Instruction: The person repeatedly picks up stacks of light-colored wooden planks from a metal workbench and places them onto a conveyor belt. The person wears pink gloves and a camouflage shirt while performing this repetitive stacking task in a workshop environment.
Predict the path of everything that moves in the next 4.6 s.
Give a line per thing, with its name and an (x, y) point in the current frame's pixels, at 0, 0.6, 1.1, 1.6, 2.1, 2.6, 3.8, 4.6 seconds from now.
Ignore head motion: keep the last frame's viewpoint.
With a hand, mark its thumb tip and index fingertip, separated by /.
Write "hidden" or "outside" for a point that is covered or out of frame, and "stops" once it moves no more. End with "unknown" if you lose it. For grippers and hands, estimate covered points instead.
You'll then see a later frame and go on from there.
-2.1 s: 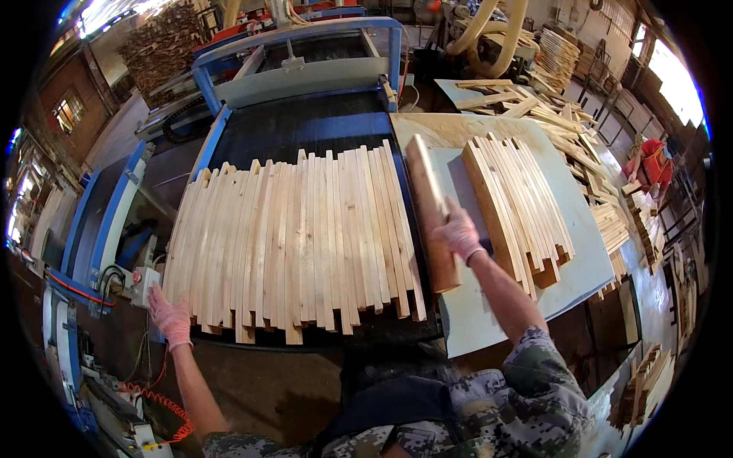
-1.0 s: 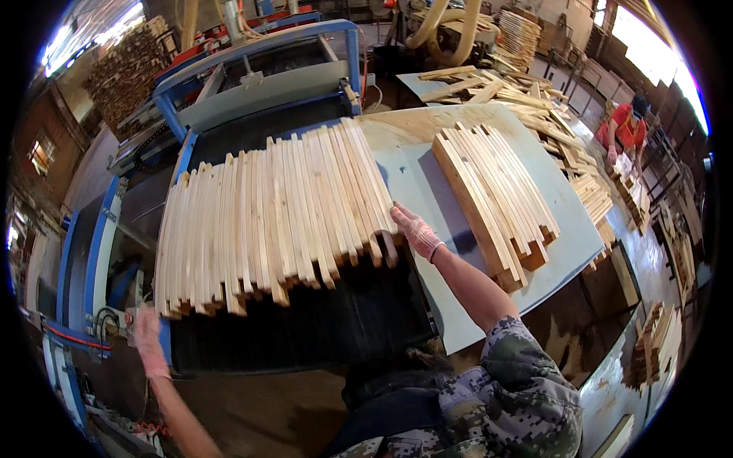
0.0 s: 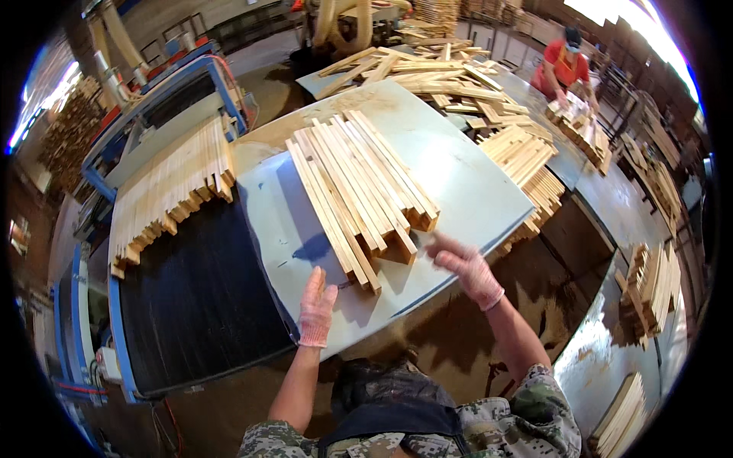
bundle of light wooden planks: (359, 192) (361, 193) (311, 227) (305, 234) (201, 288) (140, 315) hidden hidden
left hand: (332, 289)/(317, 270) (324, 231)/(304, 219) (306, 281)/(280, 261) (308, 274)/(281, 262) (193, 320)/(176, 302) (136, 329)/(121, 327) (496, 341)/(497, 333) (590, 258)/(583, 258)
right hand: (437, 257)/(432, 235) (398, 160)/(416, 168) (352, 205)/(372, 208) (350, 203)/(361, 209) (237, 282)/(248, 276) (144, 320)/(156, 317) (495, 361)/(490, 353) (581, 277)/(575, 279)

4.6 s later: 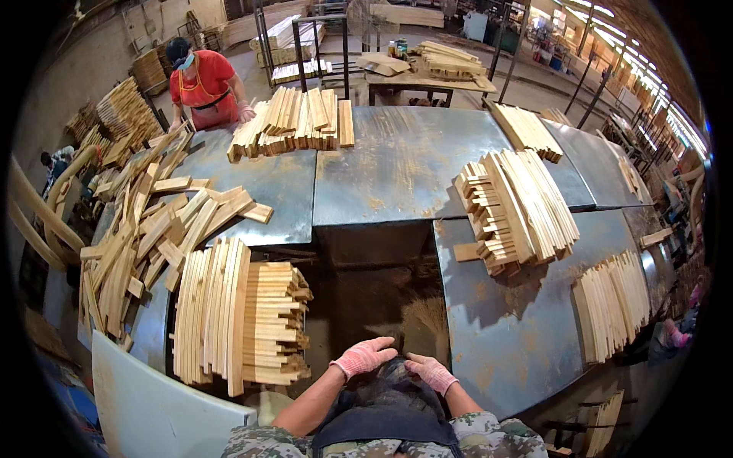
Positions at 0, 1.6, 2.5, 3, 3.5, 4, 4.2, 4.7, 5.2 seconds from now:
pale wooden plank: (317, 109) (335, 86) (383, 93) (467, 88) (484, 129) hidden hidden hidden hidden
orange-tinted wooden plank: (305, 111) (326, 89) (376, 99) (394, 141) (377, 156) (267, 192) (245, 217) (257, 293) (250, 288)
left hand: (393, 351)/(390, 339) (332, 131)/(316, 121) (369, 158)/(373, 170) (376, 184)/(382, 195) (369, 211)/(367, 214) (311, 256)/(303, 264) (295, 272)/(290, 282) (265, 373)/(259, 376) (263, 350)/(250, 348)
right hand: (406, 363)/(406, 355) (366, 200)/(372, 211) (375, 156)/(377, 162) (471, 210)/(475, 201) (509, 235)/(520, 218) (476, 190)/(478, 168) (431, 178)/(426, 157) (379, 196)/(366, 185) (382, 211)/(372, 205)

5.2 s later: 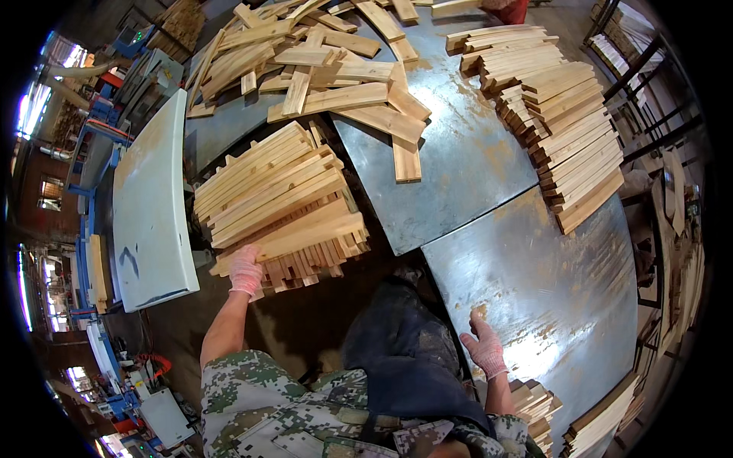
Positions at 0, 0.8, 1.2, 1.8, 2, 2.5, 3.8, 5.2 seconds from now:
orange-tinted wooden plank: (292, 238) (302, 233) (284, 233) (288, 222) stops
small bundle of yellowish planks: (564, 94) (564, 94) (564, 94) (564, 94) (564, 94) (564, 94) (557, 82) (286, 249)
left hand: (263, 263)/(259, 248) (273, 266)/(271, 237) (268, 249)/(262, 228) (270, 237)/(251, 209) (268, 232)/(252, 203) (481, 142)/(477, 117) (550, 101)/(544, 70) (278, 284)/(275, 243)
right hand: (462, 337)/(476, 314) (454, 358)/(467, 338) (447, 353)/(459, 332) (442, 348)/(453, 326) (449, 341)/(462, 323) (513, 248)/(528, 238) (494, 178)/(496, 168) (376, 307)/(381, 289)

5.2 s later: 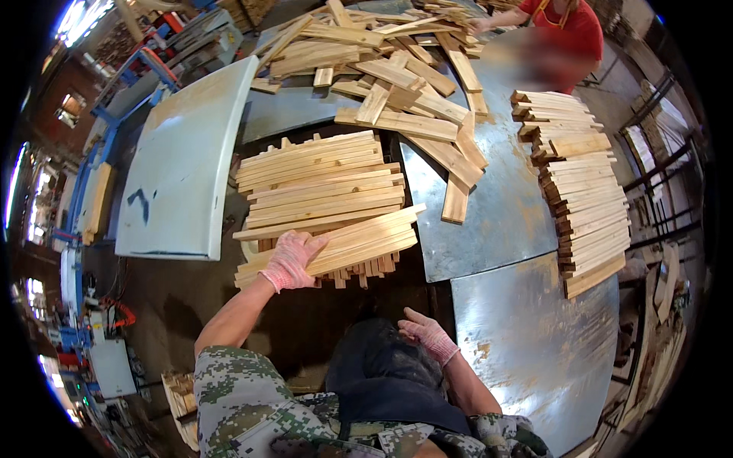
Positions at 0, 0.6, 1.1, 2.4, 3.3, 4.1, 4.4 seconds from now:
wide bundle of light wooden planks: (586, 223) (586, 223) (586, 223) (597, 241) (510, 343) (521, 367) (500, 346)
thin pale wooden plank: hidden hidden hidden hidden (489, 306) (501, 326) (490, 451)
tan wooden plank: hidden hidden hidden (578, 199) (485, 295) (512, 285) (493, 288)
left hand: (315, 279)/(325, 237) (314, 265)/(309, 223) (467, 239)/(469, 218) (570, 216)/(561, 200) (471, 314)/(474, 295) (489, 294)/(499, 278) (475, 299)/(488, 283)
right hand: (405, 324)/(407, 309) (397, 318)/(406, 307) (526, 318)/(536, 324) (603, 282)/(598, 290) (483, 400)/(479, 404) (511, 324)/(515, 325) outside

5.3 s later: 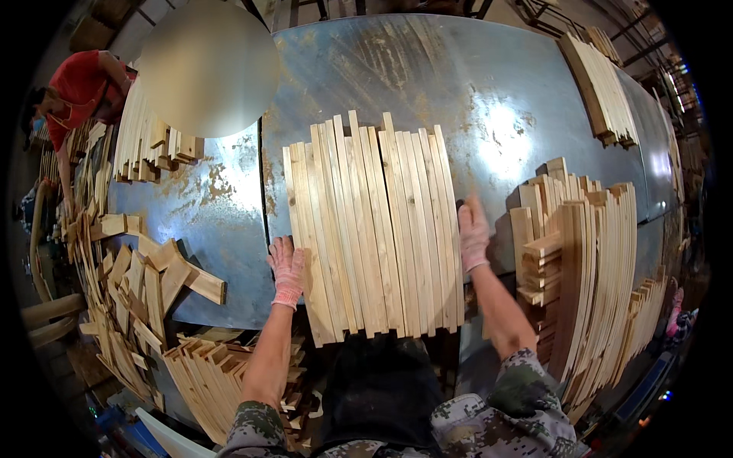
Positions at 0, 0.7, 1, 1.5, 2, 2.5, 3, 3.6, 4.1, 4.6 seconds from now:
wide bundle of light wooden planks: (374, 235) (381, 256) (317, 316) outside outside outside outside outside outside hidden
tan wooden plank: (300, 246) (325, 272) (281, 344) outside outside outside outside hidden hidden hidden
left hand: (305, 252)/(284, 237) (329, 280)/(328, 266) (282, 363)/(277, 337) outside outside outside outside outside outside outside
right hand: (465, 208)/(473, 193) (465, 220)/(441, 224) (418, 238)/(398, 241) outside outside outside outside outside outside outside

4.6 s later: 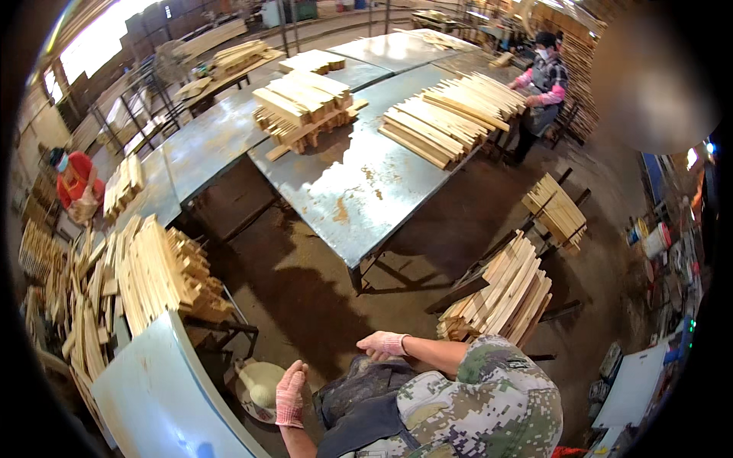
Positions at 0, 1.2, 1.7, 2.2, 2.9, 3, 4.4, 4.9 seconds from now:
bundle of light wooden planks: (426, 134) (426, 134) (435, 128) (414, 132) (403, 138) (404, 140) (208, 400) outside
left hand: (297, 374)/(298, 364) (387, 206)/(388, 214) (412, 154)/(415, 163) (387, 154)/(382, 158) (383, 149)/(375, 154) (383, 152)/(375, 157) (225, 444)/(228, 448) outside
right hand: (358, 345)/(369, 348) (467, 178)/(476, 184) (485, 144)/(493, 146) (455, 171)/(457, 174) (426, 147)/(432, 157) (427, 149)/(432, 160) (187, 342)/(193, 335) (176, 440)/(174, 430)

